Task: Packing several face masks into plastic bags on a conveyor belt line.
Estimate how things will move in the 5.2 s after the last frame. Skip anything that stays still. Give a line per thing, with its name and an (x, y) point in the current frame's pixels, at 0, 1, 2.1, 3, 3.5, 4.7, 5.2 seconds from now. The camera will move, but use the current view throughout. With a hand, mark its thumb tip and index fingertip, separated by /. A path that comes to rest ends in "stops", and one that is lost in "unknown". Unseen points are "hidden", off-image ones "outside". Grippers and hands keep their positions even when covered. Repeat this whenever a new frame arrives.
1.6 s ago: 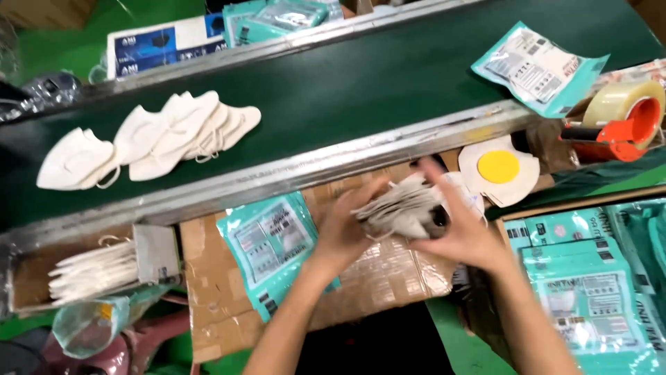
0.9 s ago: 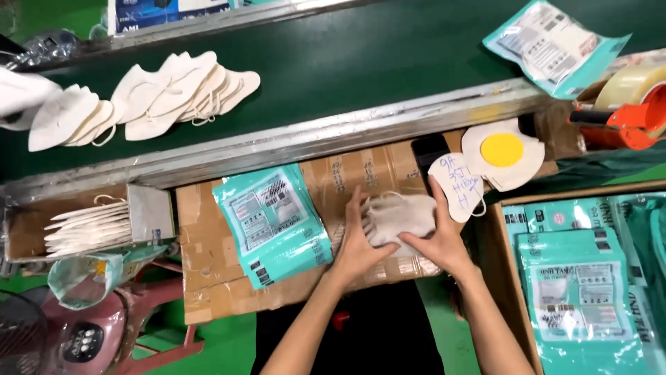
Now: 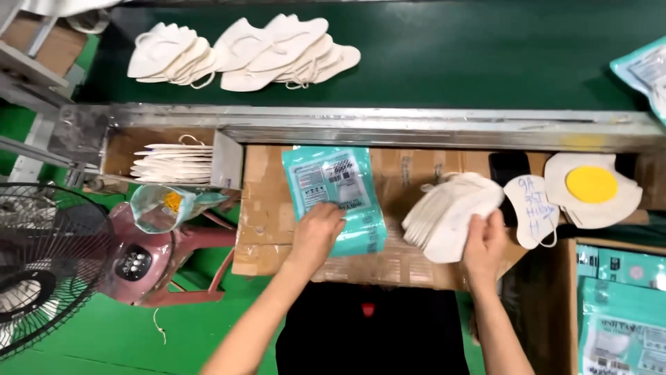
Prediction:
stack of white face masks: (453, 216) (376, 214) (416, 177) (433, 256) hidden hidden hidden
teal plastic mask bag: (335, 195) (361, 164) (407, 174) (436, 251) (474, 151) (525, 51) (525, 51)
stack of white face masks: (172, 55) (172, 55) (172, 55) (172, 55) (172, 55) (295, 32) (453, 207)
left hand: (341, 221)/(343, 211) (360, 186)/(360, 182) (447, 276)/(448, 261) (407, 222)/(406, 213) (362, 206)/(339, 163) (303, 69)/(283, 17) (420, 220)/(429, 193)
right hand: (475, 216)/(472, 205) (387, 213)/(406, 208) (444, 214)/(435, 205) (486, 226)/(490, 215) (508, 163)/(521, 158) (394, 215)/(388, 207) (452, 220)/(465, 179)

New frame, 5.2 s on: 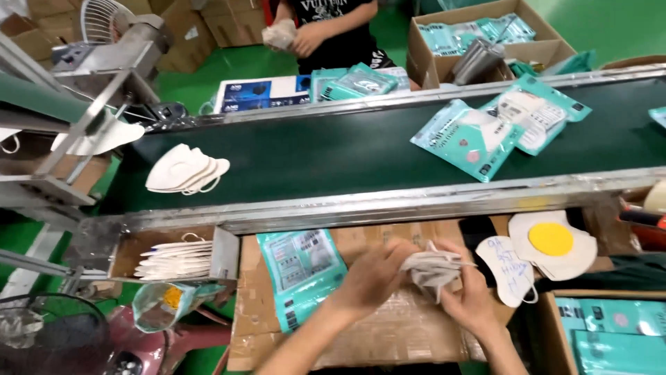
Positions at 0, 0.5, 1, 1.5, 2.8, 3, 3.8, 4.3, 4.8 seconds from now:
stack of white face masks: (433, 269) (422, 292) (413, 275) (326, 276) (380, 265) (348, 282) (345, 303) (379, 293) (390, 256)
teal plastic mask bag: (302, 271) (302, 271) (298, 269) (290, 267) (296, 265) (295, 263) (292, 266) (365, 252) (385, 248)
left hand: (407, 284)/(412, 258) (419, 314)/(394, 253) (319, 286)/(316, 277) (318, 266)/(332, 263) (309, 294)/(310, 286) (310, 288)/(314, 284) (316, 296)/(316, 288) (350, 295)/(331, 274) (412, 318)/(414, 301)
right hand: (437, 282)/(441, 243) (412, 311)/(445, 255) (428, 272)/(425, 264) (349, 259)/(340, 253) (403, 259)/(393, 257) (370, 269)/(363, 262) (354, 288)/(352, 283) (398, 289)/(400, 275) (412, 278)/(406, 279)

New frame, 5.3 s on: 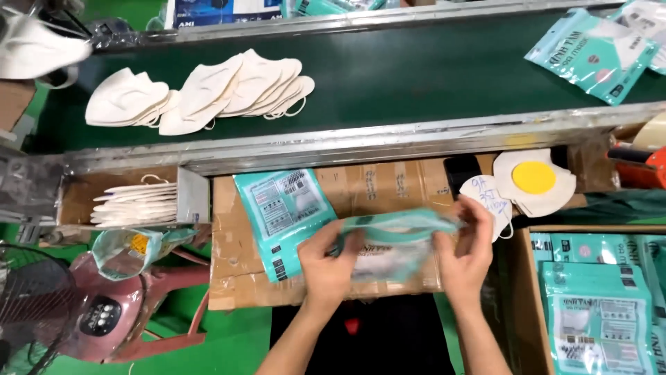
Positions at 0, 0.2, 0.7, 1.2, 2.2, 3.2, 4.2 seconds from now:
teal plastic mask bag: (395, 245) (388, 255) (383, 248) (506, 78) (506, 78) (506, 78) hidden
stack of white face masks: (245, 89) (245, 89) (245, 89) (237, 85) (421, 237) (326, 240) (374, 222)
teal plastic mask bag: (286, 217) (286, 217) (286, 217) (286, 217) (286, 217) (270, 220) (274, 221)
left hand: (366, 233)/(364, 224) (348, 227)/(351, 223) (375, 243)/(372, 238) (271, 95)/(267, 68) (421, 272)/(396, 209) (313, 233)/(313, 224) (297, 249)/(297, 250)
right hand: (438, 229)/(461, 200) (433, 220)/(431, 214) (397, 239)/(400, 237) (411, 169)/(411, 146) (412, 262)/(445, 203) (341, 224)/(338, 213) (396, 210)/(386, 205)

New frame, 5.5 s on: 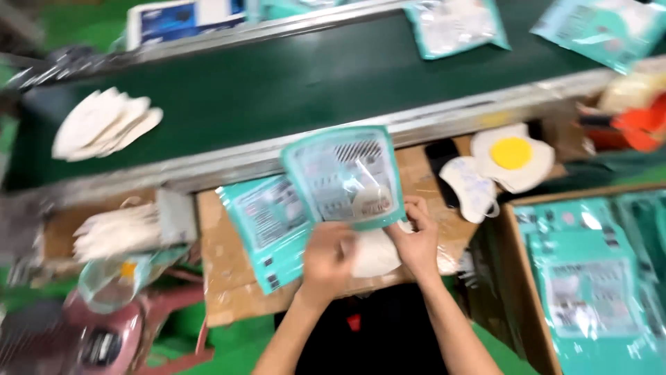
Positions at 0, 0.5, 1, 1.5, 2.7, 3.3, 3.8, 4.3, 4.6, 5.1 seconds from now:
stack of white face masks: (373, 242) (382, 217) (392, 195) hidden hidden hidden hidden hidden hidden hidden
teal plastic mask bag: (346, 179) (339, 181) (386, 190) (434, 250) (426, 188) (463, 59) stops
bundle of empty teal bags: hidden outside outside outside outside outside outside outside (627, 268) (570, 290)
left hand: (354, 243)/(348, 232) (361, 220)/(355, 209) (379, 222)/(382, 210) (438, 255)/(440, 229) (390, 162)/(361, 158) (592, 318)/(622, 320) (602, 284)/(607, 278) (591, 231)/(597, 220) (523, 210)/(537, 243) (528, 257)/(524, 267)
right hand: (383, 224)/(389, 211) (403, 241)/(395, 229) (427, 233)/(420, 222) (444, 274)/(451, 264) (554, 237)/(581, 224) outside outside outside (648, 320)/(636, 298) (606, 333)/(587, 330)

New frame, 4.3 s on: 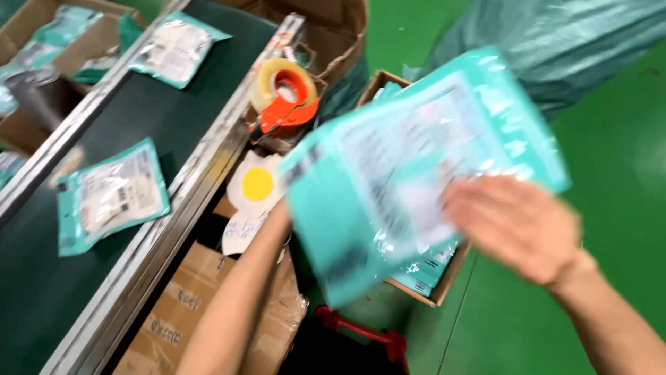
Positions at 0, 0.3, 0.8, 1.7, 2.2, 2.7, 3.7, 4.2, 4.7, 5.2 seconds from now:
bundle of empty teal bags: (416, 172) (349, 244) (364, 261) (373, 239) (383, 208) (361, 187) (325, 240) stops
stack of white face masks: hidden hidden outside outside outside outside (266, 303) (271, 298) (229, 361) outside
left hand: (362, 187)/(361, 173) (317, 212)/(348, 222) (349, 240)/(361, 242) (334, 291)/(320, 268) (169, 360)/(163, 340) outside (261, 346)/(190, 329) outside outside outside
right hand: (478, 200)/(460, 189) (415, 236)/(394, 233) (425, 245)/(414, 258) (409, 221)/(406, 184) (400, 185)/(404, 172) (384, 172)/(380, 158) (252, 343)/(225, 279) (280, 295)/(273, 285) (198, 372)/(192, 362) outside

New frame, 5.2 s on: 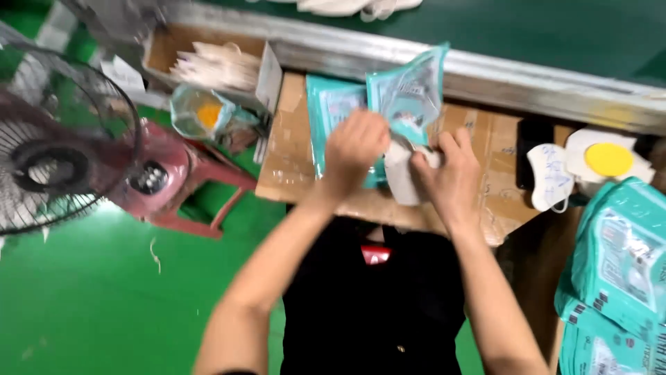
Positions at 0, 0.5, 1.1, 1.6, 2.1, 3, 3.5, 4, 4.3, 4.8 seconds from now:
stack of white face masks: (408, 172) (422, 201) (443, 170) (439, 145) (444, 200) (461, 69) outside hidden hidden hidden
teal plastic mask bag: (408, 99) (408, 147) (415, 135) (434, 143) (452, 182) (512, 96) outside outside hidden hidden
stack of empty teal bags: (338, 125) (338, 125) (338, 125) (338, 125) (338, 125) (338, 125) (338, 137) (338, 134) (341, 127) (343, 141)
left hand: (387, 140)/(384, 136) (405, 178)/(404, 169) (428, 177)/(422, 163) (441, 211)/(442, 218) (405, 166)/(404, 155) (371, 140)/(352, 103) (319, 169)/(290, 153) (309, 147)/(285, 134) (311, 132)/(294, 118) (307, 131)/(298, 117)
right hand: (419, 157)/(434, 150) (439, 183)/(463, 159) (453, 166)/(517, 146) (450, 174)/(448, 164) (490, 176)/(503, 155) (526, 103)/(533, 102) (374, 154)/(382, 132) (369, 136)/(376, 117) (367, 127)/(373, 108) (373, 130)/(376, 112)

